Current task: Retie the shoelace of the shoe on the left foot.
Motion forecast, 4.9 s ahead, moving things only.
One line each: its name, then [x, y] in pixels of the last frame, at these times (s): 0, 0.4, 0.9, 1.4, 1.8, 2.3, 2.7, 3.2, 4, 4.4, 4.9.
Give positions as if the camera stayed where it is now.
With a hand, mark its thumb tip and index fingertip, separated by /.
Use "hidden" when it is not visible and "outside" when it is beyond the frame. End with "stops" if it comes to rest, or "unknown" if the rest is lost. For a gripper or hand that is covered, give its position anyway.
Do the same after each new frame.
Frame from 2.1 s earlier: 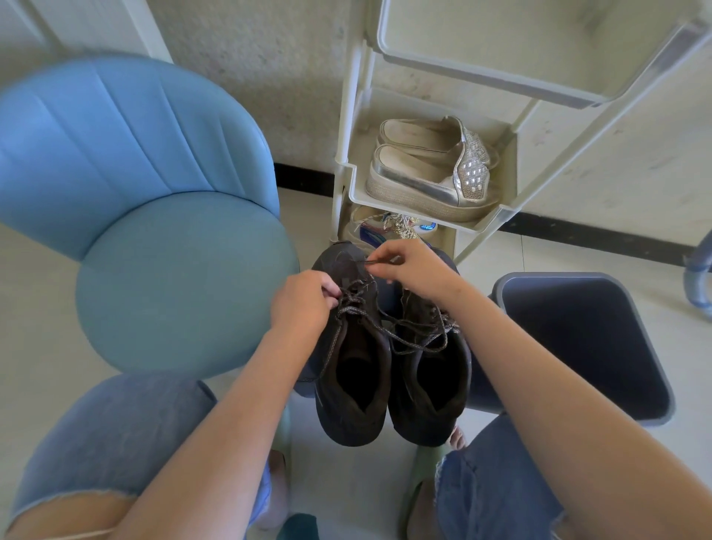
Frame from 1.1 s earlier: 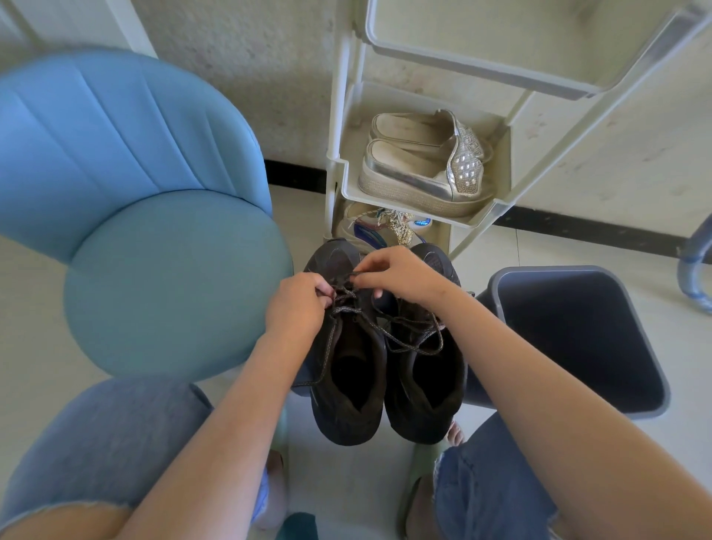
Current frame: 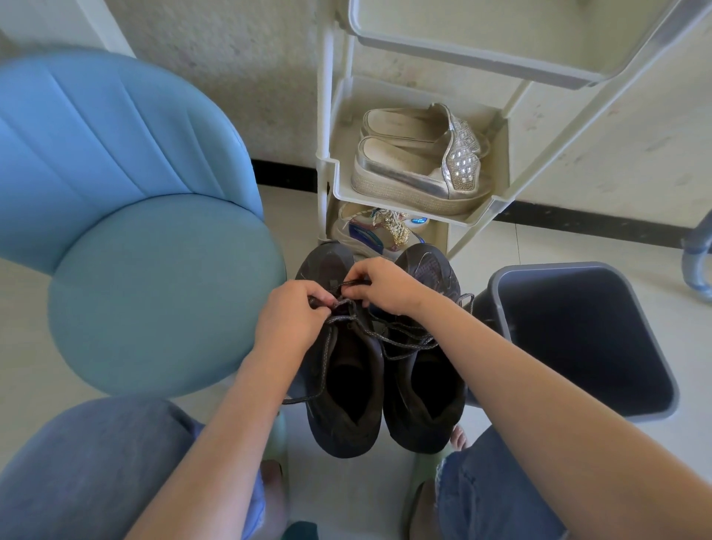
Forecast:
left hand: [326, 305]/[341, 303] [315, 300]/[323, 290] [319, 301]/[332, 294] [323, 300]/[333, 296] [333, 301]/[341, 301] [323, 298]/[328, 302] [330, 293]/[330, 296] [333, 300]/[343, 303] [325, 314]/[328, 314] [325, 307]/[331, 308] [323, 289]/[331, 293]
right hand: [342, 293]/[343, 291] [341, 289]/[337, 287] [334, 294]/[338, 294] [339, 281]/[344, 285] [338, 289]/[344, 290] [344, 279]/[350, 289] [349, 294]/[353, 284] [357, 304]/[344, 295] [353, 304]/[342, 300] [349, 302]/[346, 300] [355, 303]/[347, 300]

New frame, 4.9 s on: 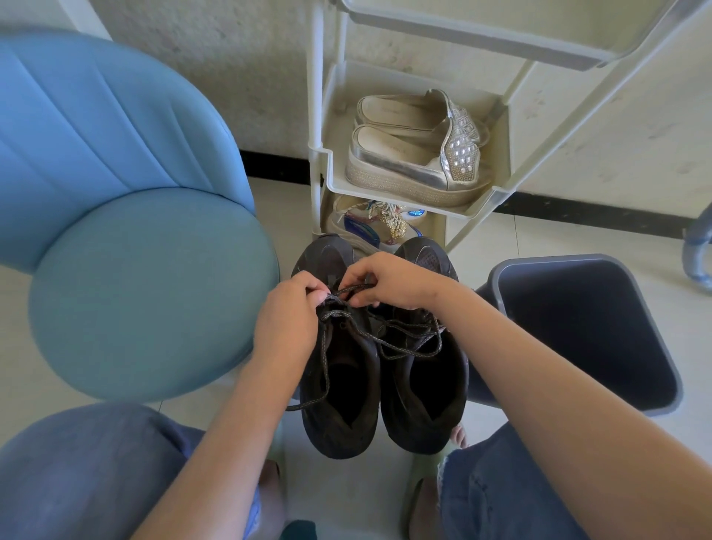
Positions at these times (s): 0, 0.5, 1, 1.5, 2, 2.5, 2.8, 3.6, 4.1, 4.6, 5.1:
left hand: [316, 286]/[326, 290] [314, 310]/[325, 304] [314, 290]/[324, 283] [309, 281]/[319, 280] [315, 277]/[320, 281] [306, 277]/[313, 278] [306, 281]/[316, 284] [305, 278]/[312, 282] [289, 285]/[310, 278] [308, 276]/[328, 273] [316, 271]/[325, 273]
right hand: [351, 300]/[342, 297] [351, 294]/[347, 294] [355, 280]/[349, 283] [354, 274]/[346, 271] [358, 284]/[346, 282] [358, 299]/[359, 294] [368, 294]/[360, 292] [356, 280]/[345, 284] [339, 279]/[332, 275] [351, 259]/[350, 270] [350, 270]/[350, 270]

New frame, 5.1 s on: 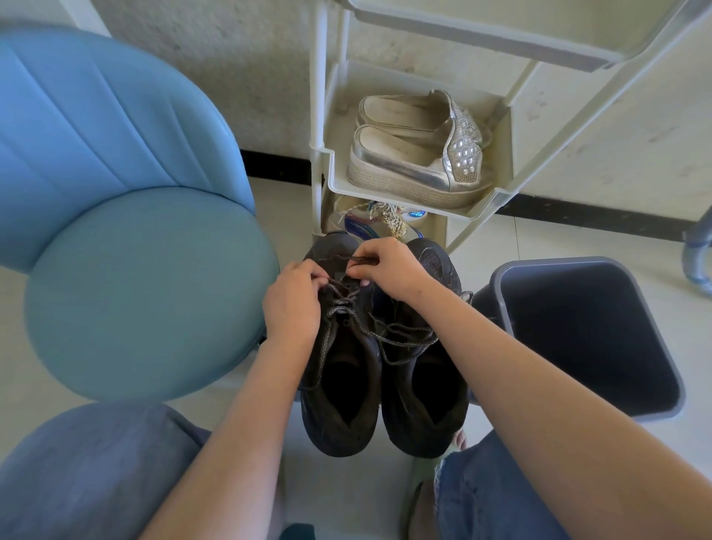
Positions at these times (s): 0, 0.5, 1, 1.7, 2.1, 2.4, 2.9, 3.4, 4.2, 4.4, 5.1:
left hand: [317, 272]/[325, 274] [320, 271]/[322, 273] [318, 267]/[319, 270] [323, 284]/[328, 265] [328, 289]/[337, 274] [330, 281]/[333, 273] [320, 267]/[320, 265] [339, 280]/[328, 274] [335, 271]/[332, 271] [332, 273]/[330, 271] [330, 277]/[331, 272]
right hand: [351, 272]/[351, 272] [361, 260]/[362, 264] [342, 288]/[350, 276] [327, 279]/[334, 281] [333, 274]/[332, 275] [341, 256]/[338, 263] [350, 286]/[355, 276] [325, 276]/[338, 285] [371, 279]/[363, 276] [367, 291]/[359, 284] [377, 283]/[372, 279]

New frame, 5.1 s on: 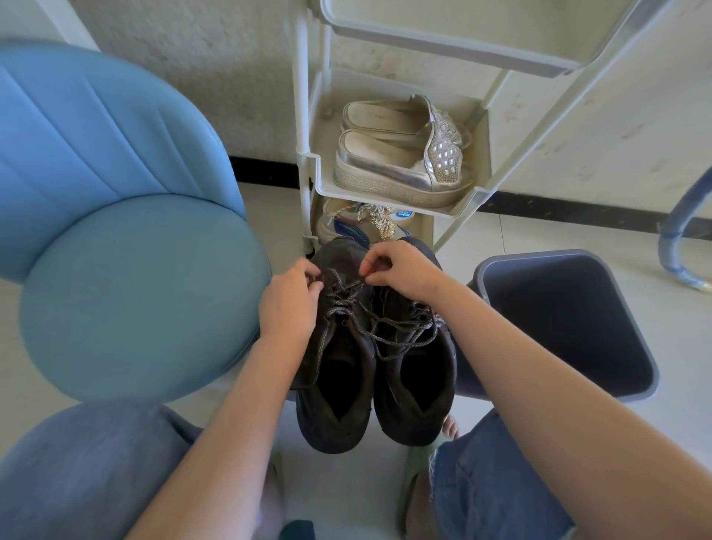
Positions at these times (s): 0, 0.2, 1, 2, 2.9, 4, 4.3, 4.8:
left hand: [320, 276]/[321, 272] [327, 290]/[333, 287] [324, 284]/[326, 280] [327, 281]/[326, 281] [331, 291]/[329, 288] [330, 300]/[338, 296] [327, 281]/[327, 280] [323, 288]/[325, 284]
right hand: [365, 281]/[361, 278] [366, 294]/[357, 289] [353, 287]/[354, 286] [360, 294]/[357, 284] [359, 299]/[353, 295] [355, 285]/[354, 291] [361, 287]/[359, 292] [357, 292]/[356, 291]

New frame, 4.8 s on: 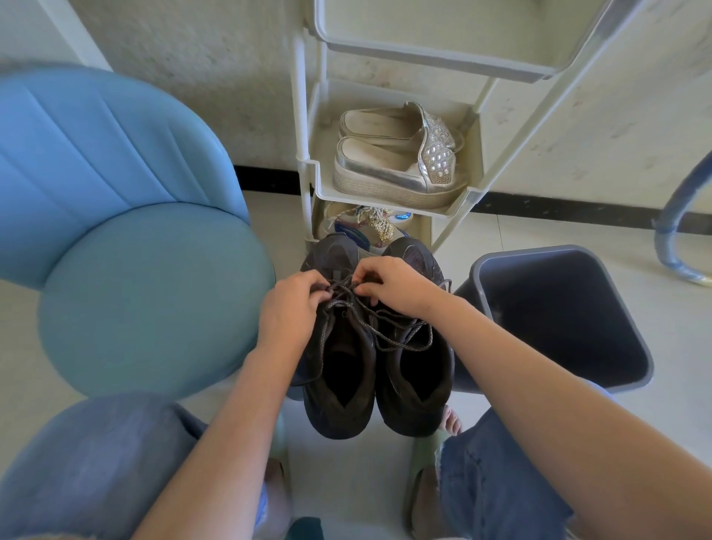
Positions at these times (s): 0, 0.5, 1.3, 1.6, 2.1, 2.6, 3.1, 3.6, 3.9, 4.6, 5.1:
left hand: [324, 287]/[327, 283] [318, 276]/[317, 273] [327, 285]/[330, 281] [320, 283]/[317, 281] [334, 289]/[338, 291] [339, 297]/[340, 296] [334, 319]/[344, 312] [336, 292]/[327, 314] [341, 284]/[334, 317] [348, 309]/[324, 298] [344, 307]/[319, 299]
right hand: [358, 289]/[356, 289] [359, 279]/[360, 278] [359, 275]/[358, 278] [363, 281]/[363, 278] [358, 289]/[341, 283] [353, 295]/[357, 298] [338, 298]/[362, 312] [353, 293]/[355, 299] [358, 291]/[365, 308] [350, 301]/[367, 308] [363, 298]/[368, 305]

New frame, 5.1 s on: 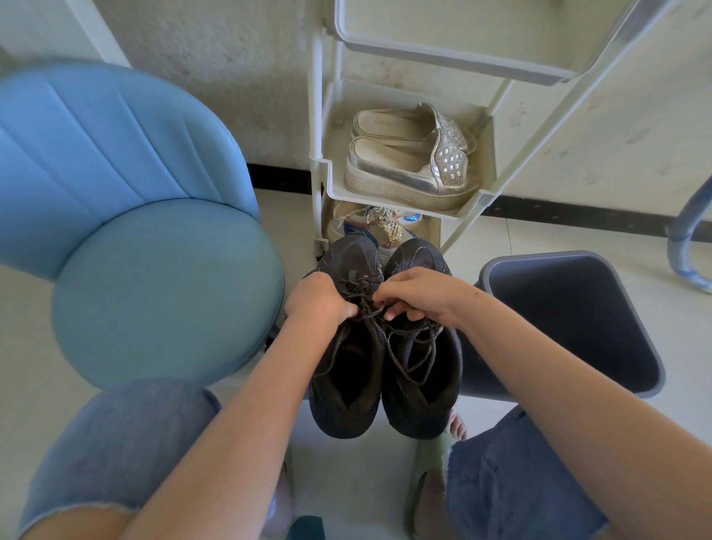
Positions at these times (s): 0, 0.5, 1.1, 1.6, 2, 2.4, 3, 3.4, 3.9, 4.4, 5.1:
dark grey shoelace: [362, 305] [351, 307] [346, 306] [342, 305] [340, 305] [343, 303] [340, 304] [346, 300] stops
left hand: [353, 306]/[328, 298] [342, 296]/[330, 306] [325, 297]/[330, 303] [329, 301]/[323, 313] [316, 301]/[323, 309] [318, 292]/[326, 297] [322, 286]/[329, 292] [332, 274]/[329, 307] [334, 296]/[326, 310] [345, 314]/[329, 324] [311, 292]/[313, 301]
right hand: [373, 298]/[377, 305] [362, 301]/[372, 313] [356, 302]/[369, 314] [348, 296]/[363, 310] [353, 298]/[367, 313] [354, 296]/[367, 309] [334, 295]/[323, 290] [345, 290]/[373, 307] [359, 288]/[368, 304] [357, 314]/[380, 324] [382, 287]/[388, 297]

